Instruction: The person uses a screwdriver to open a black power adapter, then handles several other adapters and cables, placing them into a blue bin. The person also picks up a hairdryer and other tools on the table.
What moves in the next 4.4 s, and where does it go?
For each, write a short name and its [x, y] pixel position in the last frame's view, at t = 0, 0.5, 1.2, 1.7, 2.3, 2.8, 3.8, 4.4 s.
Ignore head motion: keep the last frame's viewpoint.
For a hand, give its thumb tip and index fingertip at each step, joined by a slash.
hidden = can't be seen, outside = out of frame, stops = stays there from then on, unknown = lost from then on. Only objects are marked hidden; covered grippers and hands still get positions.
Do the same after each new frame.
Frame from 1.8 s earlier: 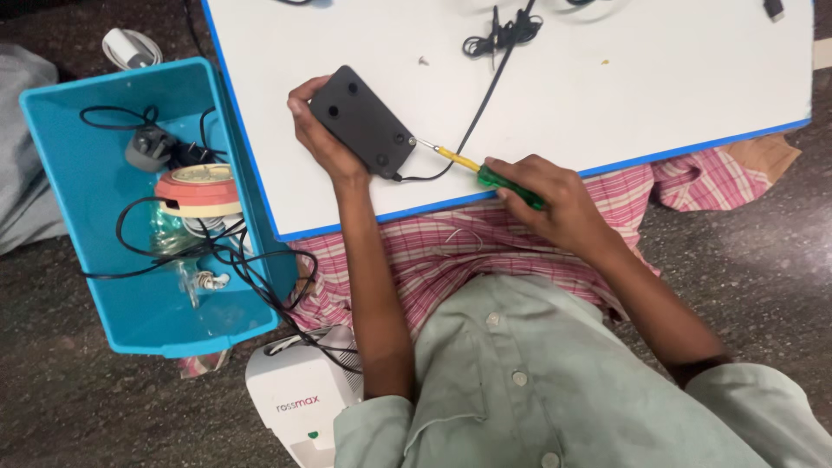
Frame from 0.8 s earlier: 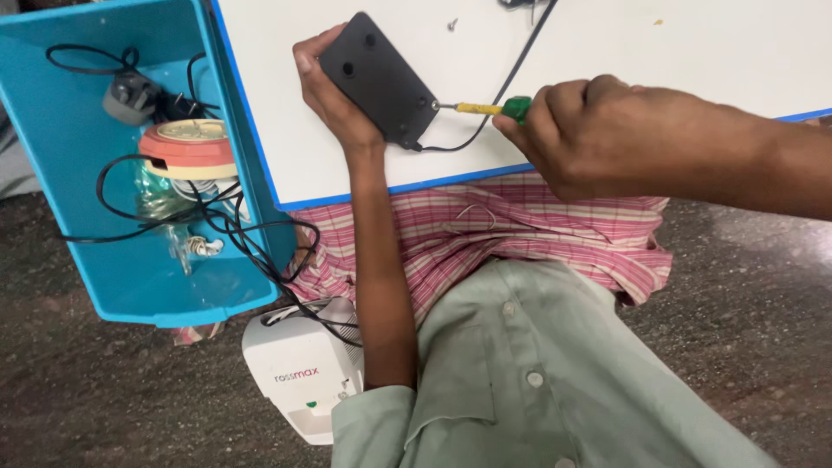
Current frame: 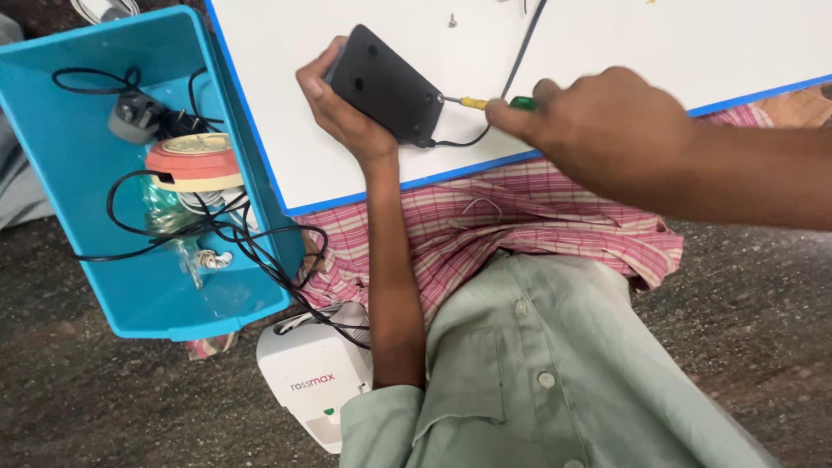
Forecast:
black power adapter with cord: [383, 86] [385, 82] [385, 85] [395, 96] [393, 92] [396, 95] [395, 110] [395, 101]
green and yellow screwdriver: [523, 105] [529, 92] [545, 95] [539, 117] [519, 121] [515, 119] [532, 140] [530, 121]
left hand: [318, 92]/[341, 54] [318, 89]/[341, 52] [324, 90]/[340, 55] [342, 100]/[353, 63] [329, 101]/[344, 63] [335, 104]/[350, 64] stops
right hand: [560, 138]/[509, 107] [550, 122]/[518, 81] [533, 100]/[511, 68] [495, 108]/[486, 122] [504, 121]/[493, 105] [510, 124]/[501, 112] [504, 128]/[480, 130] [511, 132]/[480, 106]

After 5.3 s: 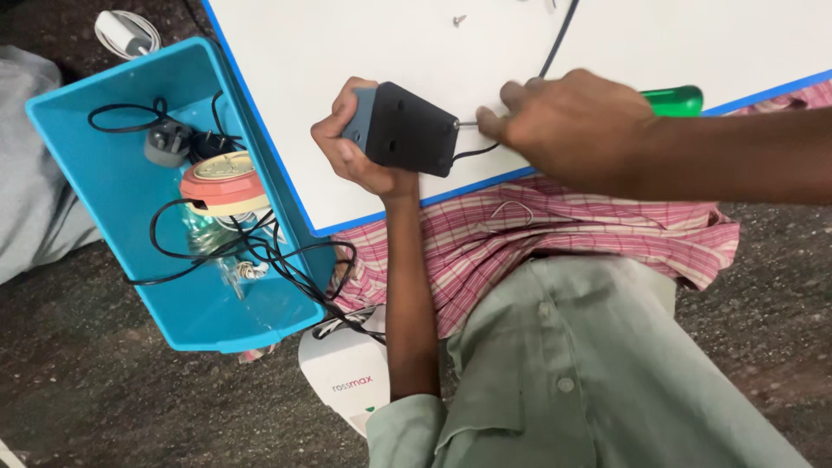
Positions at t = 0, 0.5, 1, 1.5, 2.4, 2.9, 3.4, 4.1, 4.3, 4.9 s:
black power adapter with cord: [403, 129] [401, 143] [394, 114] [394, 114] [393, 134] [417, 135] [414, 122] [415, 126] [413, 121] [419, 133]
green and yellow screwdriver: [572, 113] [553, 111] [546, 125] [540, 122] [569, 87] [558, 173] [565, 121] [572, 131] [595, 130] [569, 119]
left hand: [346, 139]/[354, 104] [345, 159]/[350, 123] [321, 126]/[342, 89] [320, 127]/[341, 89] [319, 149]/[340, 111] [351, 140]/[368, 102] [344, 129]/[366, 91] [347, 134]/[368, 92] [348, 135]/[364, 92] [364, 155]/[371, 113]
right hand: [529, 134]/[489, 108] [492, 123]/[481, 140] [514, 129]/[501, 113] [515, 130]/[495, 109] [500, 119]/[468, 115] [506, 137]/[501, 155] [517, 134]/[511, 121] [517, 142]/[514, 127] [518, 151]/[499, 125] [508, 121]/[510, 140]

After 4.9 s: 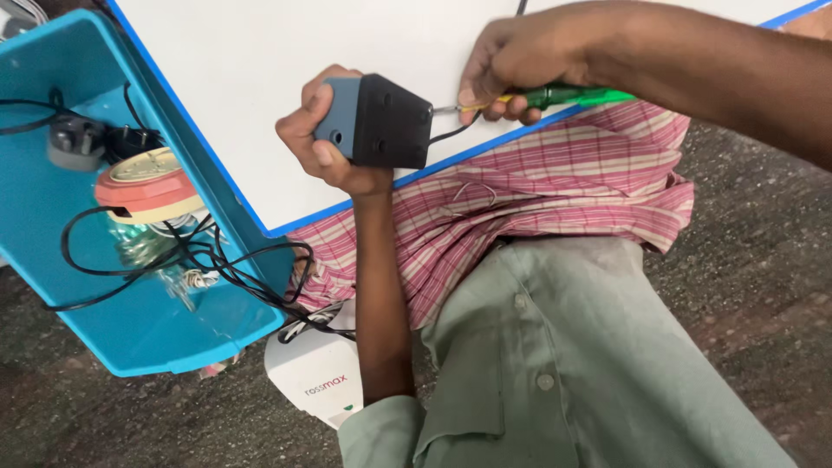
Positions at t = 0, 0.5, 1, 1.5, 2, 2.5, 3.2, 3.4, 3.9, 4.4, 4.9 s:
black power adapter with cord: [378, 121] [358, 111] [365, 103] [364, 98] [366, 93] [358, 90] [382, 138] [378, 145] [323, 114] [312, 91] [336, 64]
green and yellow screwdriver: [536, 99] outside outside [464, 144] [455, 147] [493, 165] [468, 121] [462, 120] [481, 139] [448, 74] [466, 83]
small silver screw: outside outside [407, 76] [401, 157] hidden hidden [411, 95] [387, 98] [370, 128] [360, 136] [389, 122]
left hand: [319, 148]/[323, 101] [279, 130]/[300, 83] [290, 105]/[281, 64] [306, 90]/[297, 59] [310, 84]/[308, 60] [299, 94]/[295, 65] [358, 146]/[336, 123] [419, 159]/[319, 135] [300, 150]/[321, 73] [348, 148]/[289, 119] [291, 102]/[305, 59]
right hand: [473, 103]/[476, 124] [436, 3]/outside [425, 4]/outside [429, 157]/[399, 146] [429, 155]/[407, 149] [462, 170]/[404, 139] [424, 103]/[417, 48] [409, 99]/[401, 61] [441, 148]/[423, 104] [356, 85]/[349, 70] [383, 100]/[371, 52]

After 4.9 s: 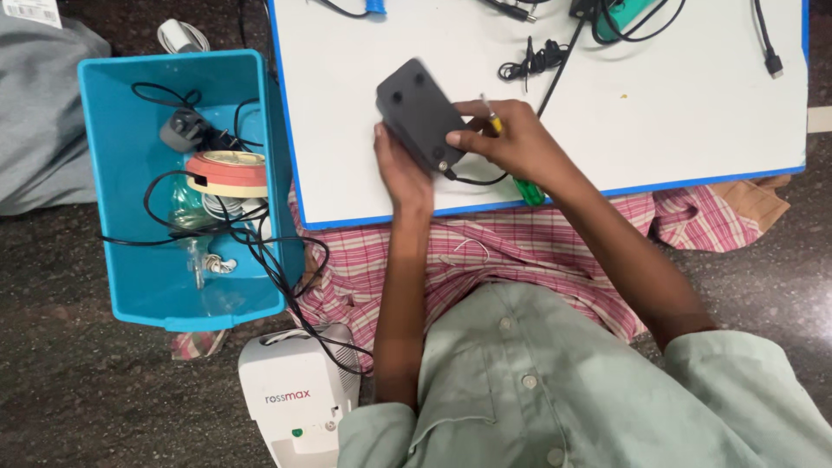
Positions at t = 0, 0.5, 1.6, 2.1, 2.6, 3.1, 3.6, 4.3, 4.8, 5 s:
black power adapter with cord: [422, 114] [412, 118] [422, 119] [422, 113] [432, 117] [435, 120] [440, 118] stops
green and yellow screwdriver: [511, 151] [549, 317] [508, 199] [496, 171] [539, 154] [558, 144] [570, 160] [579, 141] [576, 146] [581, 156]
small silver screw: [443, 165] [419, 167] [441, 168] [448, 159] [465, 165] [466, 166] [471, 165] hidden hidden hidden
left hand: [377, 130]/[394, 108] [371, 114]/[413, 87] [373, 119]/[408, 93] [374, 124]/[403, 98] [387, 128]/[414, 101] [391, 130]/[417, 101] [397, 129]/[427, 102] [404, 127]/[436, 106] [397, 122]/[433, 102] [406, 126]/[437, 110]
right hand: [453, 142]/[453, 113] [537, 315]/[535, 257] [511, 224]/[480, 188] [541, 185]/[479, 153] [562, 167]/[505, 146] [528, 170]/[502, 146] [532, 172]/[512, 152] [519, 169]/[510, 154] [512, 172]/[505, 159] [494, 177]/[486, 163]

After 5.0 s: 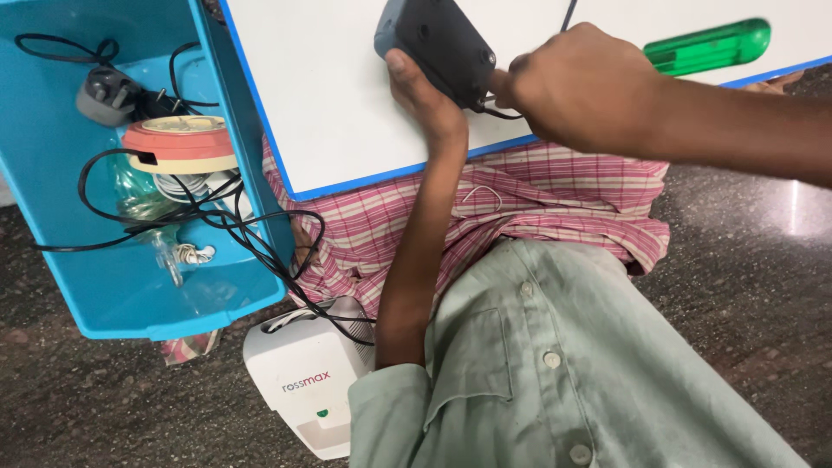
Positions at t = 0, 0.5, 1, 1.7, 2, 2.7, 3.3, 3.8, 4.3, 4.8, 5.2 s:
black power adapter with cord: [437, 47] [456, 69] [450, 57] [469, 59] [465, 56] [471, 55] [476, 58] [484, 56] [488, 55] [494, 56] [493, 50]
green and yellow screwdriver: [627, 68] [608, 265] [579, 239] [588, 179] [587, 174] [605, 153] [607, 158] [626, 141] [636, 150] [658, 127] [624, 156]
small silver screw: hidden [481, 129] [472, 118] [494, 125] [493, 123] [497, 120] [500, 124] [513, 125] hidden hidden hidden
left hand: [394, 62]/[426, 35] [402, 72]/[429, 40] [393, 54]/[434, 20] [415, 63]/[444, 27] [413, 62]/[440, 30] [416, 61]/[446, 28] [422, 61]/[450, 27] [444, 66]/[464, 36] [451, 68]/[464, 41] [466, 69]/[470, 38] [455, 64]/[470, 32]
right hand: [515, 112]/[503, 96] [588, 223]/[575, 242] [586, 264]/[579, 219] [598, 211]/[587, 166] [604, 207]/[592, 163] [622, 187]/[600, 146] [623, 190]/[604, 150] [684, 169]/[610, 132] [628, 148]/[619, 140] [652, 146]/[613, 105] [607, 138]/[583, 137]

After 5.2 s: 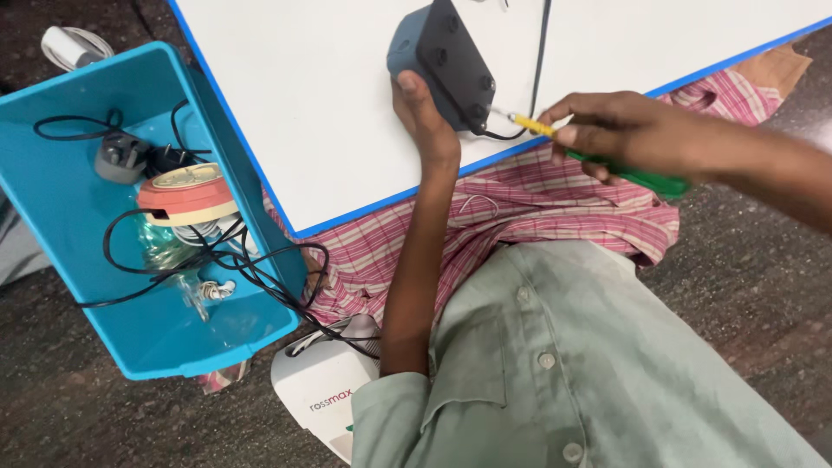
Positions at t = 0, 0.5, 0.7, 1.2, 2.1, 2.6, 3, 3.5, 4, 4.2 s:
black power adapter with cord: [443, 64] [428, 63] [427, 62] [434, 65] [423, 59] [422, 62] [424, 68] [416, 74] stops
green and yellow screwdriver: [584, 152] [564, 149] [561, 149] [578, 96] [554, 129] [551, 126] [576, 103] [572, 139] [539, 113] [537, 112]
left hand: [403, 86]/[422, 47] [383, 83]/[407, 43] [383, 86]/[403, 44] [388, 79]/[412, 41] [381, 80]/[402, 46] [380, 87]/[403, 45] [384, 88]/[412, 54] [381, 94]/[396, 54] [361, 97]/[381, 51] [364, 98]/[384, 50]
right hand: [561, 137]/[543, 137] [562, 171]/[527, 128] [560, 166]/[523, 128] [595, 132]/[527, 111] [549, 134]/[518, 104] [554, 140]/[513, 109] [592, 122]/[517, 103] [548, 121]/[517, 139] [539, 117]/[517, 105] [540, 116]/[513, 103]

